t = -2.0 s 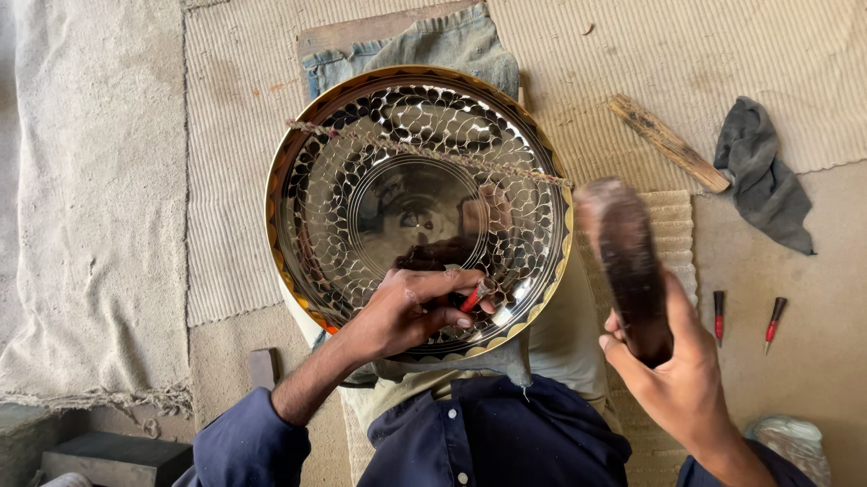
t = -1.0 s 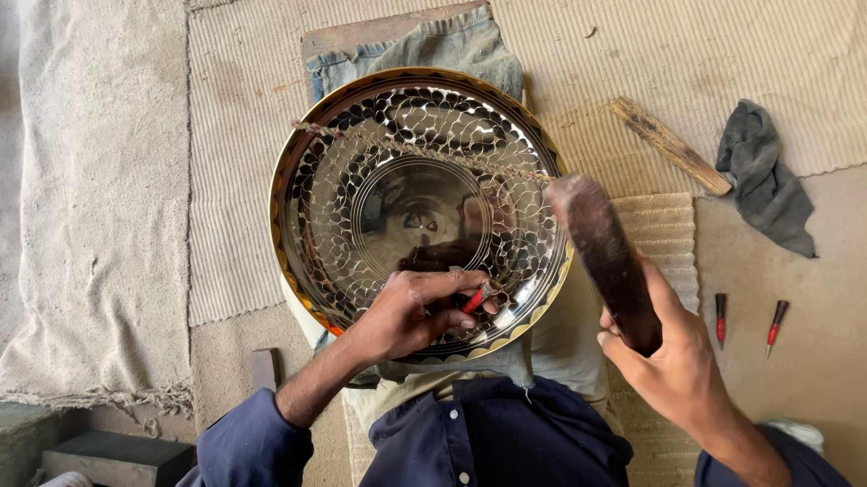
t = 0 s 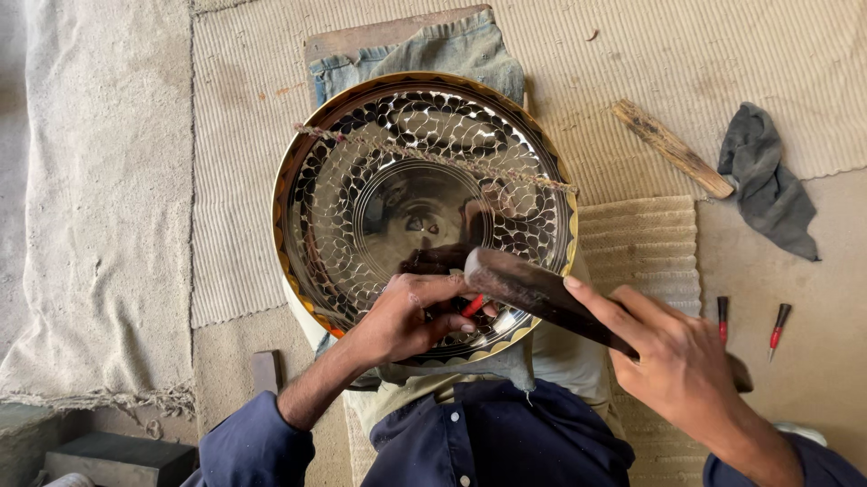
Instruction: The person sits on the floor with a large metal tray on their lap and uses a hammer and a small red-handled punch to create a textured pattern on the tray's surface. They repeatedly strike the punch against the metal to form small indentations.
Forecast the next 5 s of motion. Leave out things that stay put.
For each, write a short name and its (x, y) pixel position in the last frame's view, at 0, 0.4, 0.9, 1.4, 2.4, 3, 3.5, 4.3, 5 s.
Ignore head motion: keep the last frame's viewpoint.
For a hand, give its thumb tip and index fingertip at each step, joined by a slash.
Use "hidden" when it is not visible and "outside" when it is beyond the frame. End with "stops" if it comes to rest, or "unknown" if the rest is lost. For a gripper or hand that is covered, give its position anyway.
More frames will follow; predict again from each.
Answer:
dark wooden mallet stick: (569, 306) (593, 264) (627, 246) (567, 274) (592, 287) (761, 295) (550, 259) (552, 272) (591, 258)
small red-handled punch: (474, 306) (477, 301) (476, 301) (476, 303) (451, 270) (470, 292) (474, 292) (472, 294) (471, 286)
left hand: (474, 329)/(492, 282) (475, 327)/(493, 286) (471, 324)/(488, 279) (472, 329)/(490, 282) (456, 293)/(460, 258) (471, 314)/(481, 277) (474, 315)/(484, 276) (473, 316)/(478, 283) (474, 307)/(480, 266)
right hand: (601, 339)/(601, 263) (600, 331)/(601, 249) (612, 322)/(631, 239) (597, 327)/(603, 245) (576, 333)/(606, 282) (644, 322)/(764, 281) (597, 316)/(602, 240) (624, 324)/(603, 255) (595, 322)/(625, 240)

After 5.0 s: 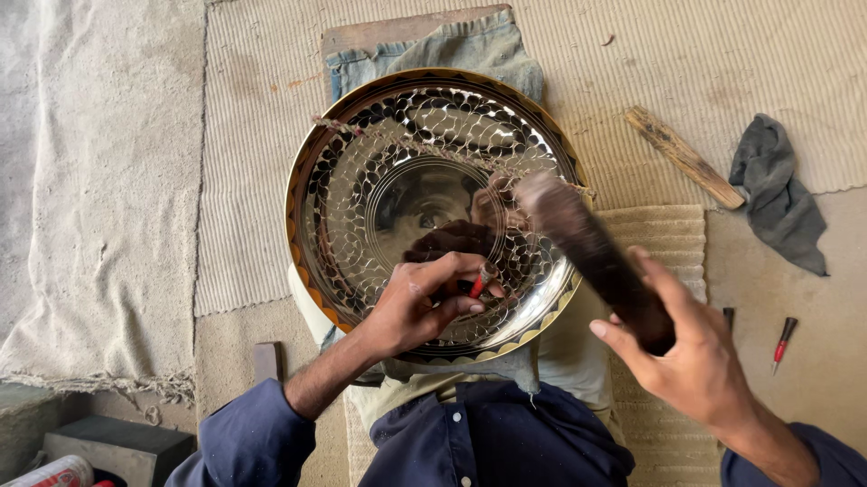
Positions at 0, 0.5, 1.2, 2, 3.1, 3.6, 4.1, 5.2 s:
dark wooden mallet stick: (599, 262) (558, 269) (579, 258) (600, 234) (588, 254) (560, 268) (583, 249) (552, 258)
right hand: (601, 326)/(634, 245) (607, 312)/(597, 251) (601, 319)/(615, 232) (612, 306)/(630, 218) (609, 310)/(631, 237) (606, 314)/(598, 249) (615, 291)/(625, 250) (612, 300)/(590, 243)

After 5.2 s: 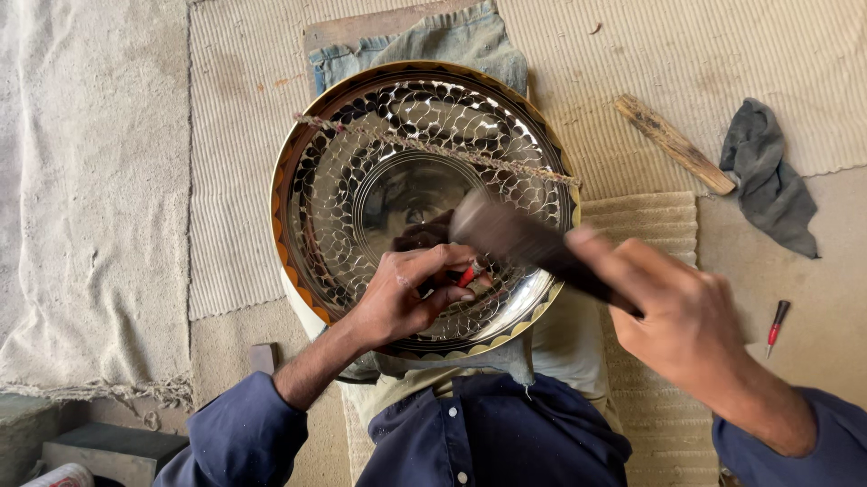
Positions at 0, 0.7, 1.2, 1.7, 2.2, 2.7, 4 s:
dark wooden mallet stick: (545, 252) (540, 264) (546, 241) (579, 221) (539, 265) (552, 252) (551, 266)
right hand: (606, 292)/(582, 236) (596, 289)/(563, 235) (605, 288)/(599, 221) (597, 283)/(618, 203) (606, 283)/(568, 237) (597, 293)/(591, 227) (610, 297)/(576, 229)

